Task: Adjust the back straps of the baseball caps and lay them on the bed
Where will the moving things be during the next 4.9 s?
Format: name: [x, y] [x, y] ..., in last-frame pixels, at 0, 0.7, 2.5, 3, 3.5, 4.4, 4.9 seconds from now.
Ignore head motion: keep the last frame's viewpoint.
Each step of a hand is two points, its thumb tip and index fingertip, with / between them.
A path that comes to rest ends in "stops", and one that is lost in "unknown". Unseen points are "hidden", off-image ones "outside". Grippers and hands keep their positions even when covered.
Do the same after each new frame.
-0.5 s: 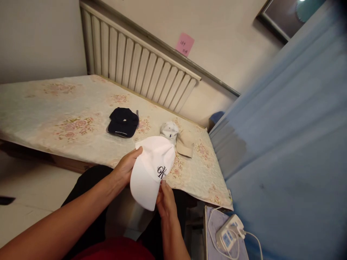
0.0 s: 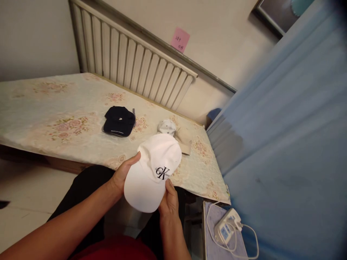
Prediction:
white CK baseball cap: [154, 170] [156, 175] [157, 178] [154, 158] [149, 144] [151, 143] [155, 143]
left hand: [144, 155]/[156, 160] [146, 158]/[158, 165] [146, 162]/[160, 168] [144, 144]/[158, 150] [140, 134]/[154, 138] [141, 133]/[153, 137] [146, 139]/[152, 137]
right hand: [166, 178]/[164, 172] [181, 176]/[167, 170] [175, 176]/[166, 172] [174, 158]/[166, 153] [166, 141]/[159, 138] [166, 139]/[159, 136] [171, 140]/[164, 137]

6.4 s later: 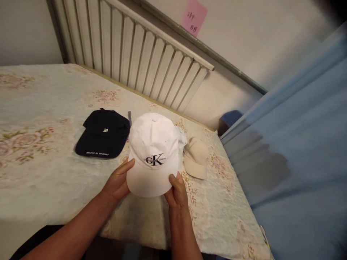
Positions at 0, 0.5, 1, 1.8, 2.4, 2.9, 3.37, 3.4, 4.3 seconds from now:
white CK baseball cap: [153, 153] [146, 154] [149, 156] [162, 158] [167, 169] [163, 190] [159, 201] [159, 202] [147, 222]
left hand: [138, 161]/[140, 149] [135, 155]/[137, 145] [130, 152]/[140, 145] [139, 164]/[145, 151] [136, 169]/[144, 165] [136, 169]/[139, 172] [131, 172]/[140, 171] [131, 173]/[140, 172] [144, 185]/[153, 184]
right hand: [170, 174]/[168, 161] [175, 170]/[171, 163] [168, 175]/[166, 165] [186, 174]/[185, 169] [192, 174]/[189, 167] [192, 178]/[190, 171] [191, 180]/[189, 172] [191, 180]/[189, 172] [184, 184]/[179, 176]

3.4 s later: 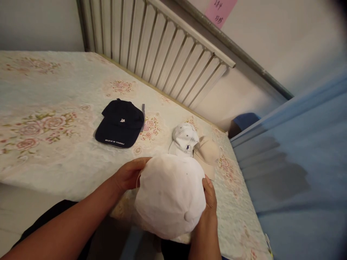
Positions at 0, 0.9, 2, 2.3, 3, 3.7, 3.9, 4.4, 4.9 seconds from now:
white CK baseball cap: [170, 195] [159, 211] [172, 197] [176, 181] [175, 153] [166, 152] [165, 151] [176, 146] [168, 149]
left hand: [148, 164]/[156, 164] [158, 177]/[166, 177] [156, 168]/[162, 169] [153, 162]/[156, 161] [162, 164]/[171, 154] [149, 147]/[156, 143] [145, 145]/[153, 141] [151, 147]/[162, 147] [158, 162]/[161, 158]
right hand: [201, 178]/[199, 170] [195, 181]/[189, 173] [203, 177]/[201, 172] [204, 176]/[202, 171] [192, 170]/[191, 166] [183, 176]/[183, 163] [185, 175]/[181, 163] [196, 176]/[192, 164] [188, 176]/[185, 164]

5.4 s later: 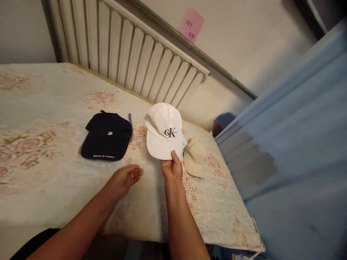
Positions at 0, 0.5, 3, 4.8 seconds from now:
white CK baseball cap: [164, 131] [147, 135] [149, 142] [149, 142]
dark navy baseball cap: [107, 136] [107, 136] [110, 132] [128, 231]
right hand: [171, 150]/[176, 142] [148, 149]/[150, 147] [117, 153]/[116, 143] outside

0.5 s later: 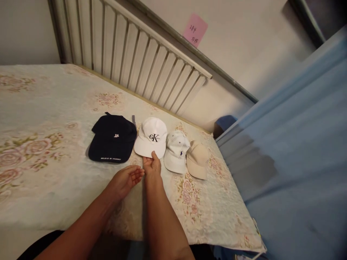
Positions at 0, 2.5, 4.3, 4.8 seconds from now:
white CK baseball cap: [151, 137] [153, 144] stops
dark navy baseball cap: [113, 138] [116, 135] [139, 233] [139, 233]
right hand: [152, 152]/[154, 149] [124, 155]/[123, 145] outside outside

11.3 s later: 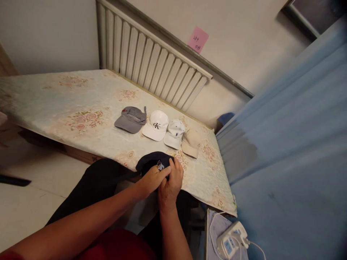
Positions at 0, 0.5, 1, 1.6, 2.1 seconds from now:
dark navy baseball cap: [154, 167] [154, 177] [155, 181] [157, 181] [166, 172]
left hand: [172, 168]/[172, 174] [163, 188]/[166, 184] [143, 176]/[138, 175] [147, 171]/[149, 169] [157, 162]/[149, 160]
right hand: [168, 173]/[170, 159] [175, 171]/[170, 163] [176, 168]/[172, 163] [175, 163]/[172, 161] [184, 151]/[181, 151]

